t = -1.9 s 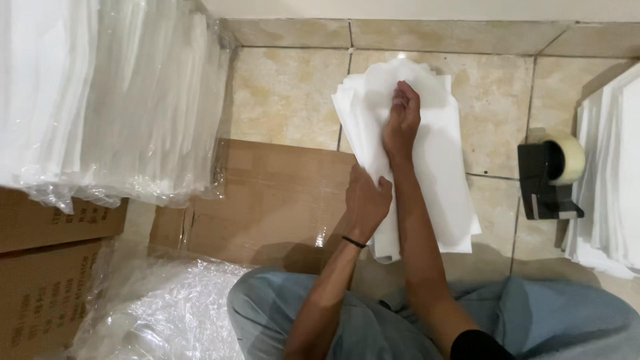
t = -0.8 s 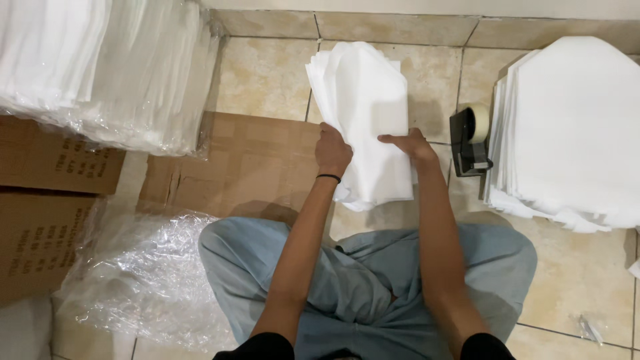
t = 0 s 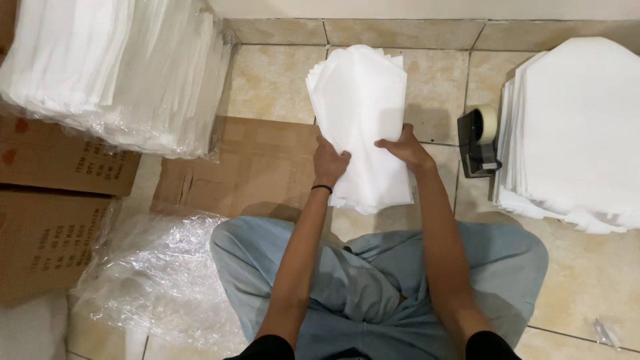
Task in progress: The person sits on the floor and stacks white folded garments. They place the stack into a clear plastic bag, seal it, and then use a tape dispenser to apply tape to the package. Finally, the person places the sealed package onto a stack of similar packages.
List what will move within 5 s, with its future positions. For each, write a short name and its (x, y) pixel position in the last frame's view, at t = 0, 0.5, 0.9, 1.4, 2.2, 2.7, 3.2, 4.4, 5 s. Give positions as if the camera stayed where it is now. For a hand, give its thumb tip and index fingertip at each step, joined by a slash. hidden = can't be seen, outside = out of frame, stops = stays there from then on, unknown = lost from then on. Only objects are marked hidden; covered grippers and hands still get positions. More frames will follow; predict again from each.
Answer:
stack of white folded garments: (362, 130) (327, 129) (299, 126) (331, 111) (335, 156) (348, 149) (355, 150) stops
left hand: (345, 152)/(319, 136) (343, 154)/(316, 146) (296, 144)/(315, 134) (322, 145)/(331, 134) (335, 143)/(308, 139) (313, 142)/(294, 128) (317, 125)/(311, 105) stops
right hand: (377, 142)/(396, 130) (356, 159)/(361, 129) (298, 162)/(328, 127) (321, 164)/(354, 120) (321, 152)/(351, 132) (388, 134)/(410, 121) (375, 97)/(377, 86) (368, 90)/(365, 73) (370, 89)/(372, 80)

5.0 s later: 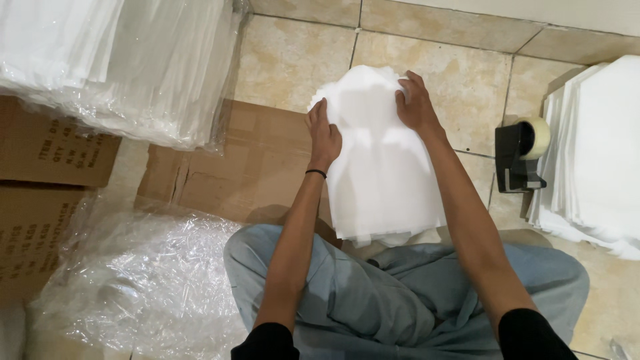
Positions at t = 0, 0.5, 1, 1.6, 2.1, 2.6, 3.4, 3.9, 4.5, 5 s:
stack of white folded garments: (378, 156) (376, 156) (377, 156) (383, 153) (389, 134) (389, 137) (392, 121) (395, 129) (396, 126) (393, 121)
left hand: (330, 128)/(324, 100) (330, 127)/(322, 100) (325, 125)/(313, 102) (341, 224)/(327, 183) (335, 180)/(343, 157) (360, 203)/(370, 172) (381, 205)/(380, 201) (350, 204)/(330, 146) (351, 195)/(336, 148) (340, 157)/(323, 141)
right hand: (398, 92)/(400, 81) (398, 88)/(398, 83) (406, 84)/(413, 79) (457, 196)/(447, 164) (437, 184)/(429, 157) (412, 214)/(424, 182) (394, 206)/(393, 205) (426, 211)/(463, 155) (427, 215)/(453, 160) (445, 171)/(459, 150)

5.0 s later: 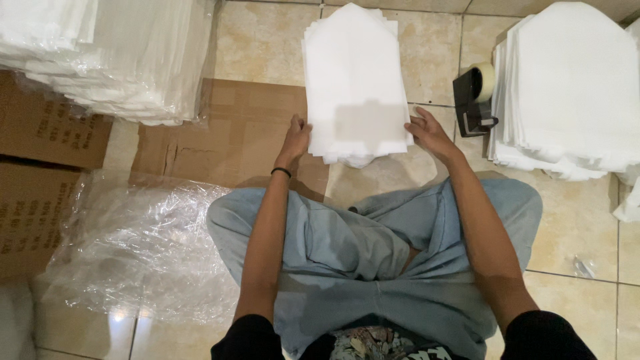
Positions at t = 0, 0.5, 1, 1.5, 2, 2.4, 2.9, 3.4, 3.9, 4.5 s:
left hand: (311, 125)/(296, 114) (302, 45)/(292, 49) (307, 53)/(296, 43) (325, 116)/(308, 107) (322, 114)/(305, 106) (323, 112)/(308, 105) (323, 107)/(310, 102) (316, 106)/(314, 104) (341, 90)/(317, 87) (340, 101)/(317, 87)
right hand: (407, 126)/(420, 108) (405, 44)/(410, 37) (401, 31)/(397, 28) (406, 83)/(414, 78) (388, 91)/(400, 79) (389, 91)/(400, 81) (398, 89)/(405, 83) (341, 27)/(346, 11) (355, 35)/(356, 19) (347, 51)/(345, 39)

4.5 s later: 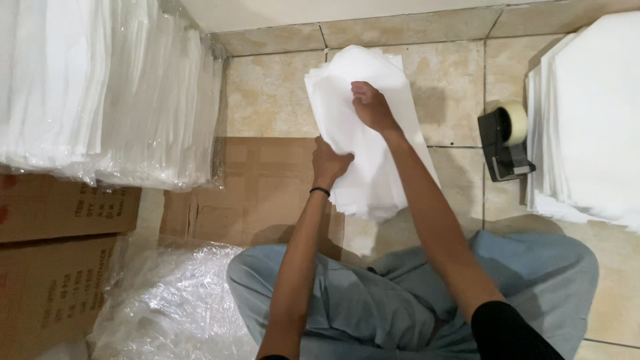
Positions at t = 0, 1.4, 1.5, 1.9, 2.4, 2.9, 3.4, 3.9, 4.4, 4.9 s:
stack of white folded garments: (368, 135) (369, 136) (366, 144) (364, 158) (338, 137) (364, 121) (369, 129) (373, 139) stops
left hand: (351, 156)/(327, 141) (353, 185)/(320, 155) (350, 184)/(318, 159) (342, 182)/(328, 165) (359, 183)/(324, 165) (371, 191)/(346, 163) (398, 199)/(381, 168) (366, 175)/(336, 157) (358, 165)/(339, 139) (353, 166)/(336, 141)
right hand: (356, 99)/(354, 85) (402, 170)/(403, 140) (395, 169)/(399, 143) (386, 175)/(396, 148) (344, 171)/(368, 145) (387, 150)/(378, 143) (358, 162)/(370, 148) (352, 180)/(375, 139) (351, 184)/(379, 138) (346, 185)/(375, 137)

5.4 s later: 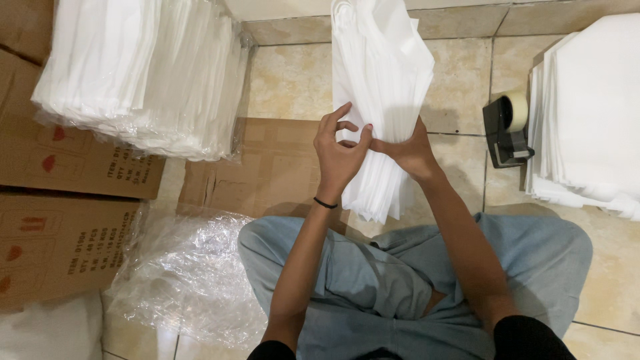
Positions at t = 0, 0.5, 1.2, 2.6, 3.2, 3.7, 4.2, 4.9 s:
stack of white folded garments: (381, 107) (377, 105) (402, 94) (411, 95) (393, 107) (380, 125) (356, 141) (394, 118)
left hand: (366, 128)/(348, 105) (353, 133)/(345, 109) (387, 154)/(377, 121) (391, 165)/(380, 123) (358, 125)/(333, 89) (411, 153)/(350, 85) (194, 15)/(181, 3) (357, 174)/(371, 184)
right hand: (352, 145)/(383, 107) (350, 145)/(381, 109) (377, 126)/(424, 94) (384, 119)/(432, 89) (394, 128)/(418, 94) (396, 140)/(371, 130) (387, 170)/(367, 136) (399, 139)/(399, 120)

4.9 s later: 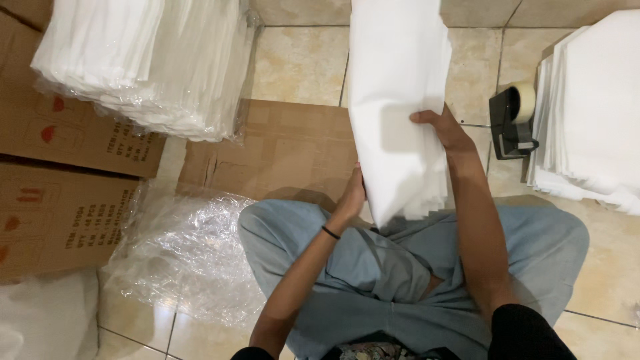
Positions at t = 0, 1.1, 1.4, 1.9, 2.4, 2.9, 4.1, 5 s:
stack of white folded garments: (398, 102) (382, 100) (387, 103) (390, 107) (390, 117) stops
clear plastic bag: (187, 255) (187, 255) (187, 255) (187, 255) (187, 255) (187, 255) (204, 271) (193, 271)
left hand: (361, 154)/(373, 166) (369, 109)/(360, 91) (356, 112)/(345, 105) (354, 116)/(338, 105) (321, 112)/(314, 100) (190, 252)/(158, 261) (170, 296)/(178, 303) (135, 299)/(121, 316)
right hand: (405, 120)/(405, 101) (354, 100)/(412, 65) (390, 68)/(441, 69) (407, 92)/(437, 77) (385, 85)/(393, 64) (208, 229)/(201, 208) (177, 238)/(192, 234) (157, 232)/(165, 232)

